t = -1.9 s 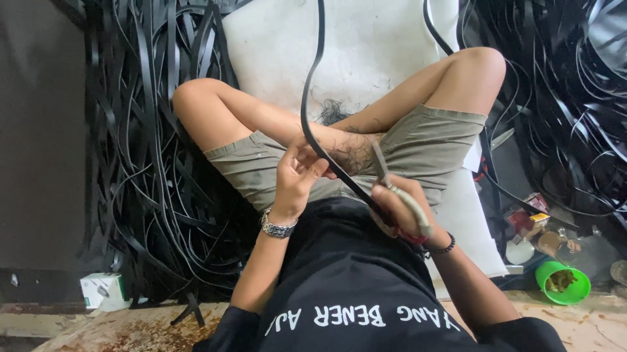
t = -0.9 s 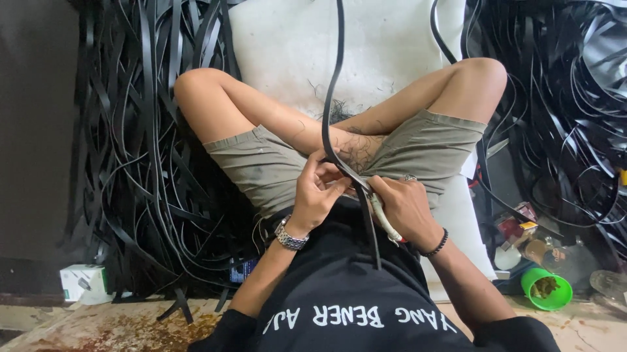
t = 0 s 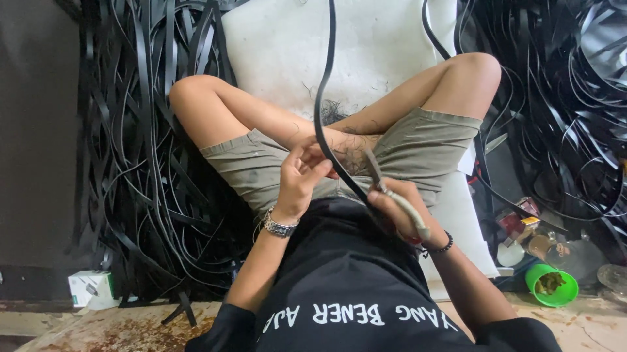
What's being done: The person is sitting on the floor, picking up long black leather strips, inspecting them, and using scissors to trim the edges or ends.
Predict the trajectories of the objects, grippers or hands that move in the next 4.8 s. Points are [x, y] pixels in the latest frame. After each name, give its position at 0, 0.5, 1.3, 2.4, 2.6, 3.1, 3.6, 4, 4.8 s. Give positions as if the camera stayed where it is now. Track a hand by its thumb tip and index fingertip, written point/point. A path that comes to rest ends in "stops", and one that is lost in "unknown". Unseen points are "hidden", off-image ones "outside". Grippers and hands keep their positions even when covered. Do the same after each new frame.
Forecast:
long black leather strip: [318, 125] [321, 134] [324, 136] [302, 131] [304, 134] [319, 138] [325, 142] [330, 143] [322, 141]
scissors with white-wrapped handles: [389, 194] [375, 201] [373, 199] [392, 207] [378, 211] [374, 204] stops
left hand: [330, 163]/[322, 135] [340, 172]/[328, 154] [346, 179]/[333, 163] [320, 154]/[309, 133] [326, 160]/[313, 142] [338, 172]/[327, 155] [343, 178]/[333, 162] [333, 162]/[330, 146] [338, 170]/[328, 154]
right hand: [367, 193]/[375, 204] [368, 202]/[374, 195] [369, 198]/[378, 195] [375, 209]/[379, 203] [365, 214]/[373, 200] [371, 204]/[375, 200] [366, 198]/[371, 196] [360, 203]/[369, 206] [372, 199]/[376, 197]

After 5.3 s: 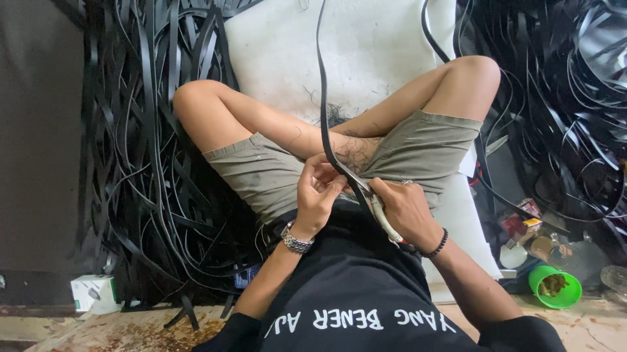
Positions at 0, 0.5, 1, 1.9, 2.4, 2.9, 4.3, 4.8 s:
scissors with white-wrapped handles: [374, 201] [387, 200] [396, 193] [374, 203] stops
left hand: [343, 177]/[335, 159] [348, 183]/[340, 166] [325, 155]/[319, 139] [344, 175]/[336, 164] [348, 180]/[338, 170] [350, 184]/[341, 173] [346, 169]/[338, 155] [344, 173]/[334, 164]
right hand: [377, 191]/[376, 198] [365, 197]/[374, 204] [377, 194]/[381, 200] [369, 201]/[377, 197] [367, 199]/[376, 196] [369, 203]/[376, 201] stops

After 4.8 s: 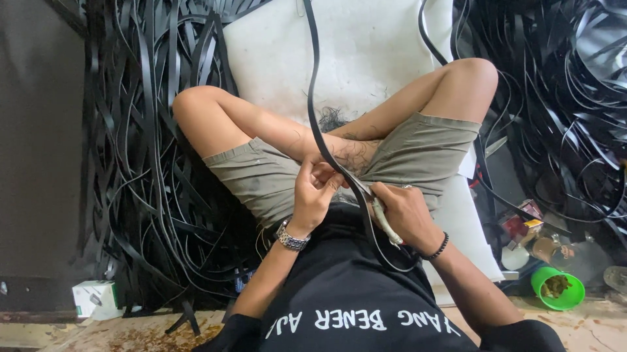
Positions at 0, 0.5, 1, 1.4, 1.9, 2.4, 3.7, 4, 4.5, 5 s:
long black leather strip: [327, 156] [331, 161] [331, 162] [340, 169] [342, 178] [346, 183] [354, 183] [353, 184] [360, 188] [357, 191]
scissors with white-wrapped handles: [375, 203] [377, 200] [395, 209] [380, 208] [374, 209] [371, 208] [385, 208] [405, 198] [382, 203] [374, 202]
left hand: [343, 175]/[333, 165] [345, 177]/[336, 166] [333, 170]/[323, 153] [337, 170]/[333, 156] [336, 177]/[326, 156] [345, 187]/[335, 169] [335, 163]/[333, 145] [318, 160]/[314, 142] [332, 170]/[326, 154] [335, 176]/[325, 157]
right hand: [371, 204]/[377, 198] [367, 200]/[377, 199] [379, 213]/[386, 206] [363, 206]/[370, 209] [368, 215]/[370, 201] [372, 212]/[372, 200] [367, 208]/[376, 213] [390, 200]/[392, 197] [378, 206]/[380, 201] [377, 202]/[373, 196]

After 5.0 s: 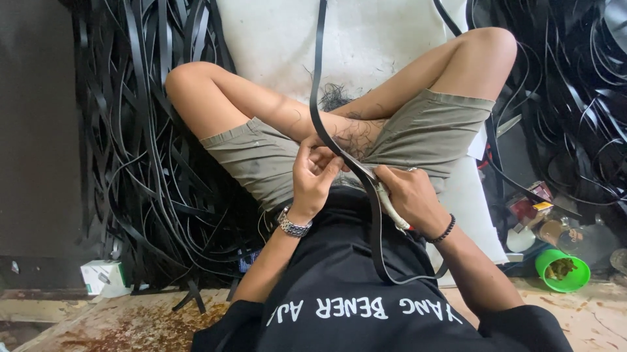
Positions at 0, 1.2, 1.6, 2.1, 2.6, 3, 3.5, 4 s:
long black leather strip: [362, 176] [365, 184] [365, 188] [381, 187] [365, 185] [377, 195] [363, 200] [365, 201]
scissors with white-wrapped handles: [379, 188] [376, 187] [394, 182] [421, 203] [385, 190] [396, 174] [373, 191] [376, 187]
left hand: [340, 160]/[329, 140] [355, 174]/[342, 149] [343, 160]/[327, 131] [318, 135]/[299, 103] [342, 160]/[338, 134] [325, 149]/[318, 123] [329, 149]/[316, 127] [341, 158]/[331, 141]
right hand: [383, 188]/[379, 181] [376, 188]/[381, 183] [378, 182]/[385, 192] [398, 210]/[407, 192] [367, 191]/[369, 188] [380, 173]/[388, 169] [360, 193]/[367, 184] [370, 186]/[379, 184]

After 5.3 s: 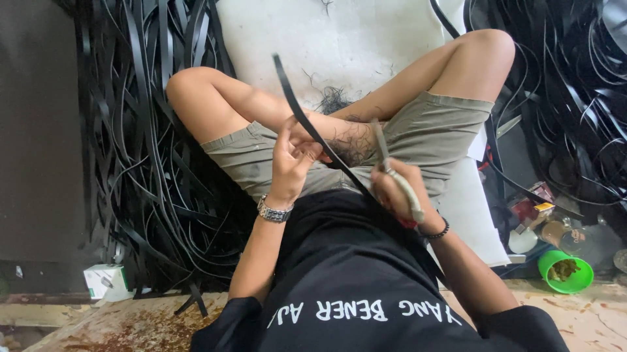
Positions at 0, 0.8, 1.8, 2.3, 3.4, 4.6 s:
long black leather strip: [370, 198] [365, 207] [364, 216] [358, 220] [352, 221] [354, 225]
scissors with white-wrapped handles: [392, 174] [373, 189] [376, 194] [374, 194] [371, 184] [377, 189]
left hand: [318, 144]/[304, 113] [338, 159]/[322, 132] [332, 153]/[320, 124] [335, 154]/[313, 121] [350, 171]/[334, 141] [330, 148]/[322, 120]
right hand: [372, 176]/[379, 190] [368, 190]/[376, 187] [357, 192]/[368, 194] [361, 190]/[369, 183] [365, 183]/[373, 179] [357, 186]/[366, 192]

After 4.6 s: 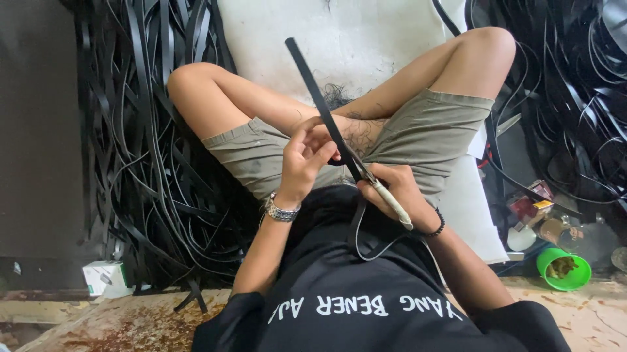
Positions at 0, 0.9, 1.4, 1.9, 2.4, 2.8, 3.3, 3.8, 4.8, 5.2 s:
long black leather strip: [356, 223] [348, 227] [347, 229] [345, 231] [347, 235] [347, 243] [343, 252] [341, 255] [332, 266] [333, 266]
scissors with white-wrapped handles: [379, 187] [372, 181] [369, 179] [383, 171] [384, 169] [369, 180] [370, 178] [383, 171] [369, 178] [370, 179]
left hand: [333, 145]/[324, 117] [344, 153]/[326, 116] [348, 160]/[333, 129] [350, 163]/[337, 139] [318, 135]/[311, 107] [336, 148]/[326, 118] [349, 159]/[341, 131] [355, 165]/[350, 137] [336, 147]/[327, 119] [333, 146]/[331, 122]
right hand: [360, 184]/[368, 190] [359, 178]/[367, 168] [362, 176]/[371, 170] [365, 164]/[365, 171] [367, 167]/[370, 171] [359, 179]/[370, 174] [365, 179]/[375, 174] [362, 167]/[370, 176] [362, 179]/[372, 173] [364, 180]/[374, 177]

